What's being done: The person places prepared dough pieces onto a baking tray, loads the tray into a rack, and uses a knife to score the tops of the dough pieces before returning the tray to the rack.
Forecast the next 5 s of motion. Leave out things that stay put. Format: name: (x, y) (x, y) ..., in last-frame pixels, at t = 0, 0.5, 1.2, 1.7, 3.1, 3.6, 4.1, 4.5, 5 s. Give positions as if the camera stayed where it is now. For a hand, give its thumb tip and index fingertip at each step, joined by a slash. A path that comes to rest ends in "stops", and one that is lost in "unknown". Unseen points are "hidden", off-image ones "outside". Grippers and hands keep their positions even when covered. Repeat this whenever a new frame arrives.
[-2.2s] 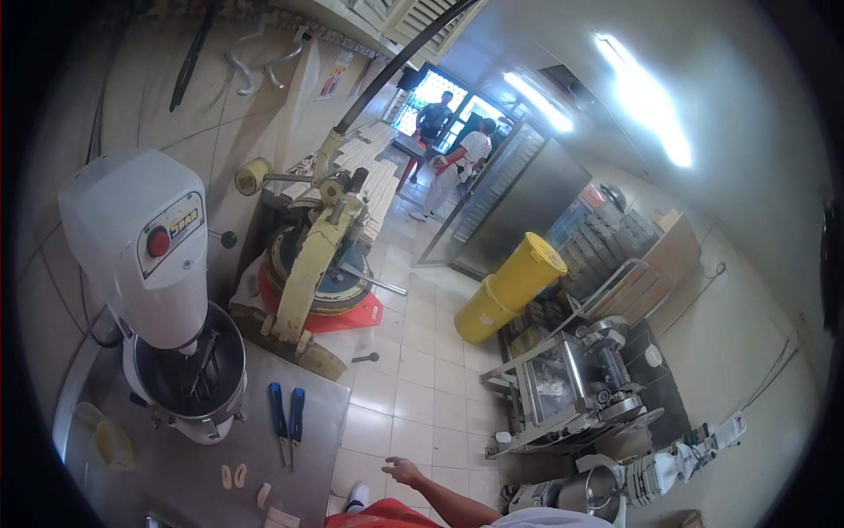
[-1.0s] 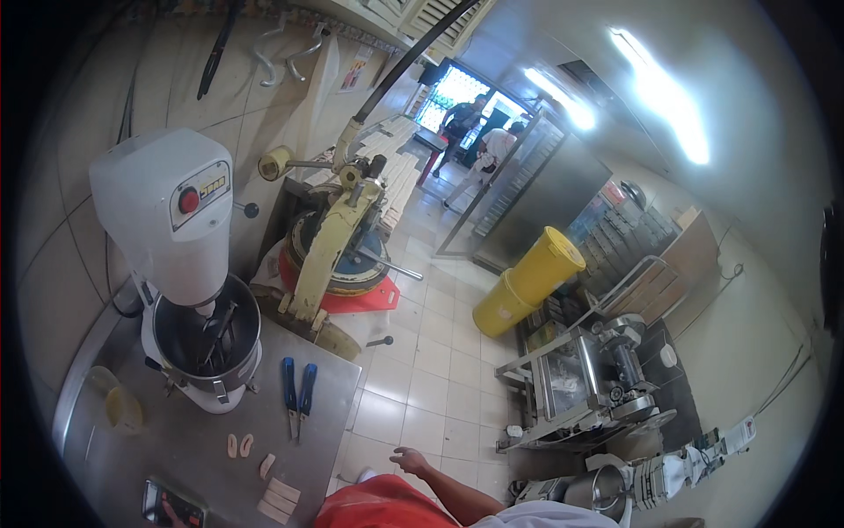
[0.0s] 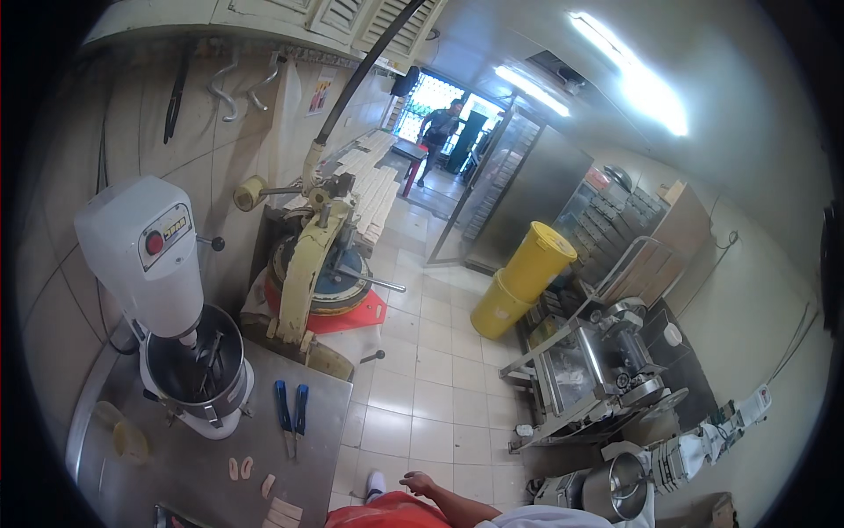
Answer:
left hand: (188, 520)/(163, 517) (197, 524)/(176, 517) outside (211, 524)/(175, 520) outside outside (258, 501)/(239, 502) (391, 437)/(377, 425) (477, 361)/(470, 350)
right hand: (399, 482)/(404, 477) (396, 479)/(401, 473) (411, 482)/(413, 476) (384, 471)/(384, 465) (397, 472)/(399, 466) (397, 470)/(398, 465) (399, 464)/(402, 458) (440, 459)/(443, 458) (491, 423)/(488, 427)

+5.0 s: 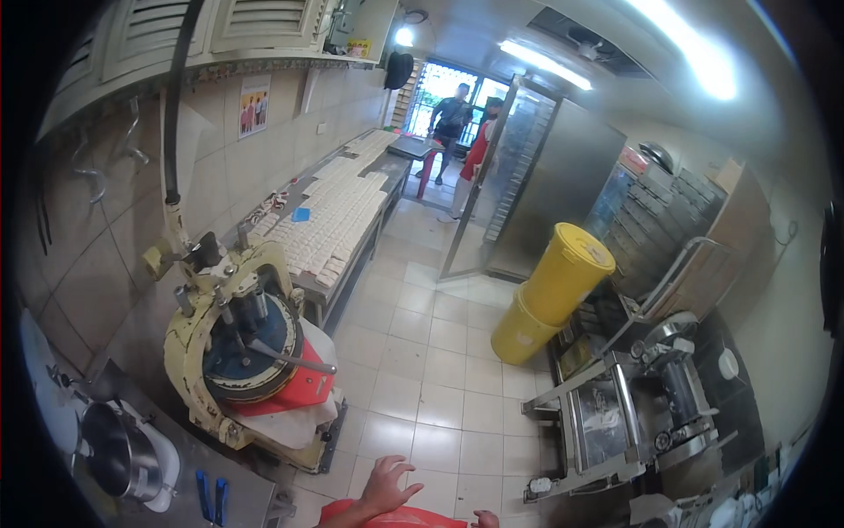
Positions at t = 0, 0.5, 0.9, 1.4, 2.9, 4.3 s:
left hand: (421, 486)/(413, 470) (438, 356)/(430, 347) (442, 261)/(438, 255) (425, 217)/(419, 215) (531, 109)/(534, 115) (450, 155)/(447, 157)
right hand: (474, 512)/(472, 512) (480, 422)/(479, 427) (479, 344)/(478, 350) (451, 237)/(451, 240) (483, 216)/(484, 219) (458, 195)/(457, 198)

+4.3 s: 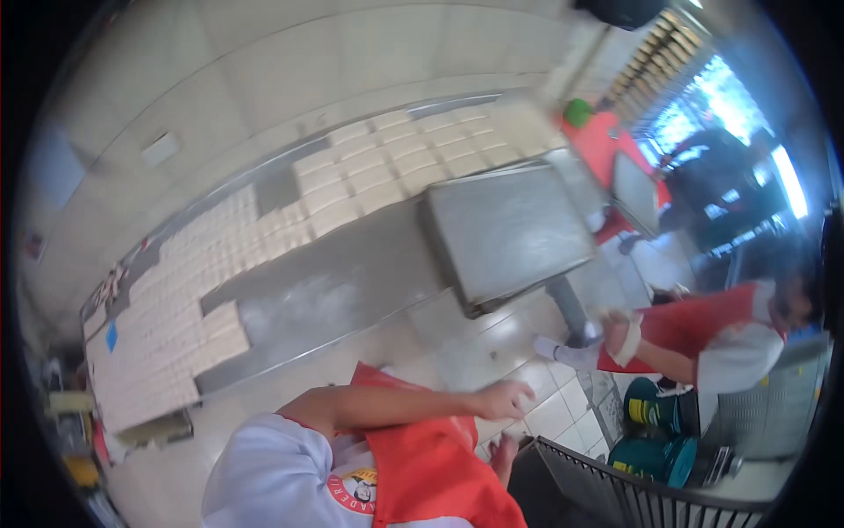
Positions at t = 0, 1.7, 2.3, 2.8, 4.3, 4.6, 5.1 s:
blue-handled knife: hidden (76, 425) (76, 425) (82, 431) (121, 457) (154, 446) outside
left hand: (524, 417)/(532, 396) (132, 468)/(132, 465) (88, 468)/(89, 466) (88, 430)/(84, 428) (139, 468)/(134, 458) (176, 453)/(173, 444) (319, 517)/(324, 516)
right hand: (505, 434)/(504, 431) (137, 448)/(137, 445) (95, 455)/(95, 450) (88, 445)/(89, 437) (163, 498)/(170, 490) (237, 507)/(255, 505) (354, 497)/(376, 499)

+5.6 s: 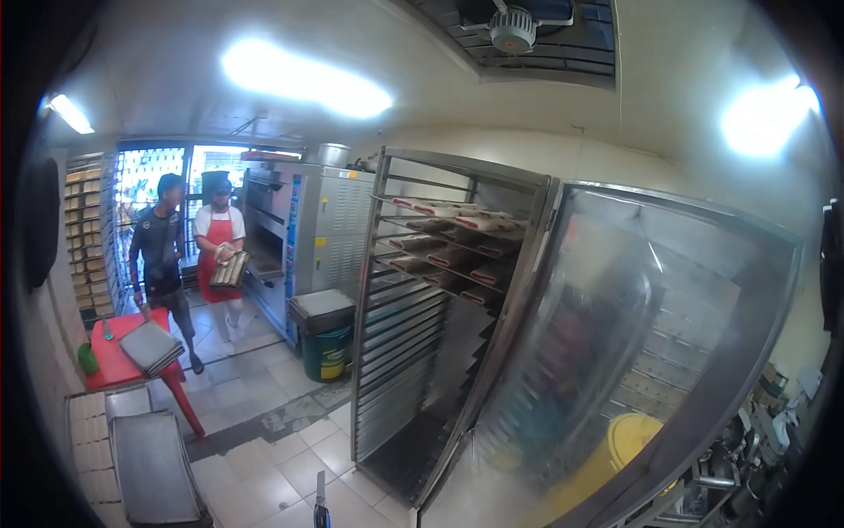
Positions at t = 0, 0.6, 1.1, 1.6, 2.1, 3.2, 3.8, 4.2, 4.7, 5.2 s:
blue-handled knife: (320, 504) (320, 491) (261, 475) (272, 517) outside hidden hidden hidden hidden hidden
left hand: outside outside/(330, 522) (294, 517)/(282, 505) outside unknown
right hand: outside outside (299, 505)/(296, 508) (286, 522)/(282, 521) outside unknown

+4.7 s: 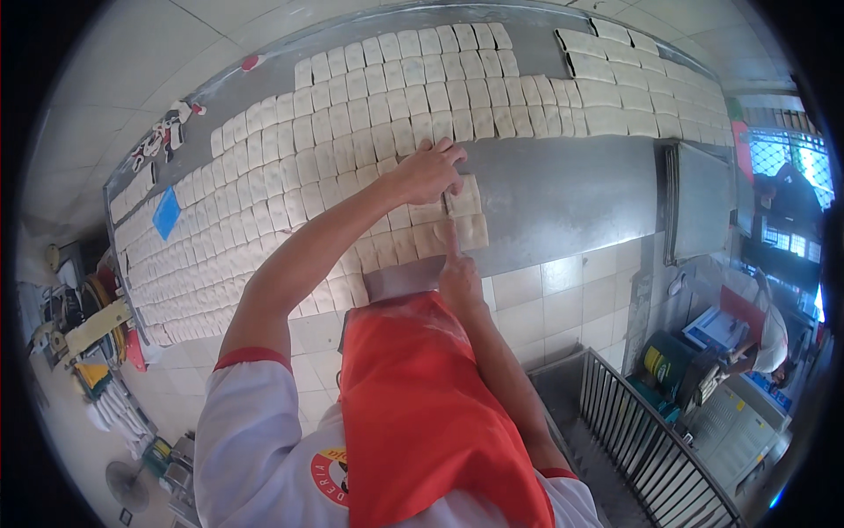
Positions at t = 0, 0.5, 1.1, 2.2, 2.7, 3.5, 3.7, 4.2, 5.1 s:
blue-handled knife: (448, 218) (451, 234) (450, 242) (505, 264) (511, 202) (503, 194) (505, 193) (494, 204) (478, 235)
rectangular dough piece: (472, 195) (478, 203) (478, 200) (480, 196) (506, 177) (510, 181) (510, 181) (510, 185) (502, 175)
rectangular dough piece: (456, 199) (465, 205) (466, 191) (464, 199) (491, 177) (493, 182) (497, 182) (493, 189) (483, 175)
left hand: (437, 191)/(452, 197) (443, 224)/(452, 227) (447, 240)/(454, 241) (470, 197)/(469, 170) (487, 174)/(485, 153) (487, 180)/(489, 160) (490, 176)/(507, 160) (490, 187)/(507, 188) (485, 170)/(499, 162)
right hand: (452, 267)/(455, 222) (450, 278)/(457, 234) (450, 282)/(458, 238) (497, 301)/(512, 267) (506, 246)/(519, 203) (501, 243)/(507, 200) (506, 240)/(509, 198) (495, 243)/(501, 200) (475, 304)/(480, 265)

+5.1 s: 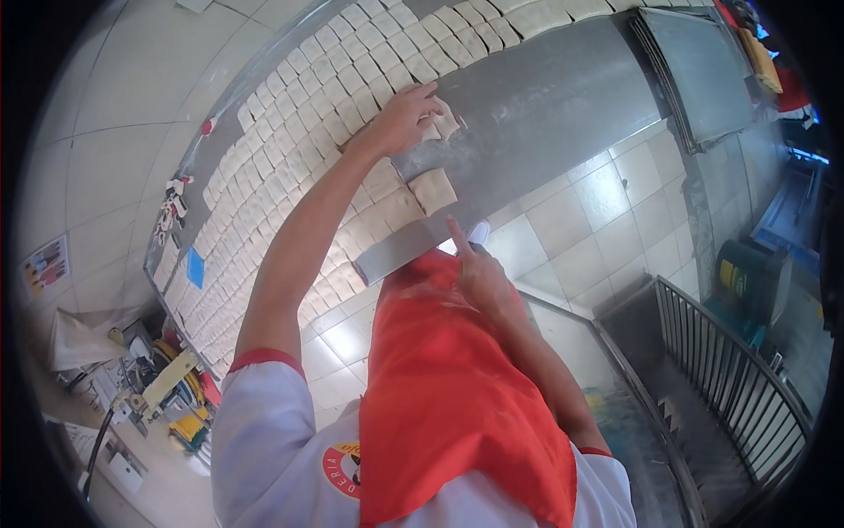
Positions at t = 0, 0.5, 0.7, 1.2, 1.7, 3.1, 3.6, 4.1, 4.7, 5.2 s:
blue-handled knife: (448, 188) (445, 208) (444, 206) (445, 207) (446, 207) hidden (498, 247) (501, 234) (437, 235) (413, 185)
rectangular dough piece: (442, 187) (445, 186) (443, 186) (443, 186) (444, 186) (450, 178) (455, 170) (459, 166) stops
rectangular dough piece: (425, 194) (428, 196) (427, 197) (429, 197) (429, 197) (433, 189) (438, 179) (439, 171) stops
wide dough piece: (382, 180) (382, 180) (382, 180) (382, 180) (382, 180) (382, 180) (382, 180) (382, 180) (386, 178) (392, 145)
left hand: (427, 122)/(439, 108) (428, 174)/(444, 158) (425, 168)/(441, 154) (417, 175)/(444, 162) (420, 184)/(443, 168) (431, 180)/(446, 180) (447, 175)/(453, 166) (458, 186)/(448, 144) (377, 173)/(365, 157) (389, 141)/(383, 127)
right hand: (470, 259)/(458, 217) (466, 253)/(452, 209) (464, 252)/(450, 208) (464, 254)/(451, 209) (466, 253)/(453, 208) (507, 319)/(503, 282) (505, 289)/(505, 253) (503, 274)/(509, 235) (454, 280)/(447, 239) (432, 227)/(421, 184)

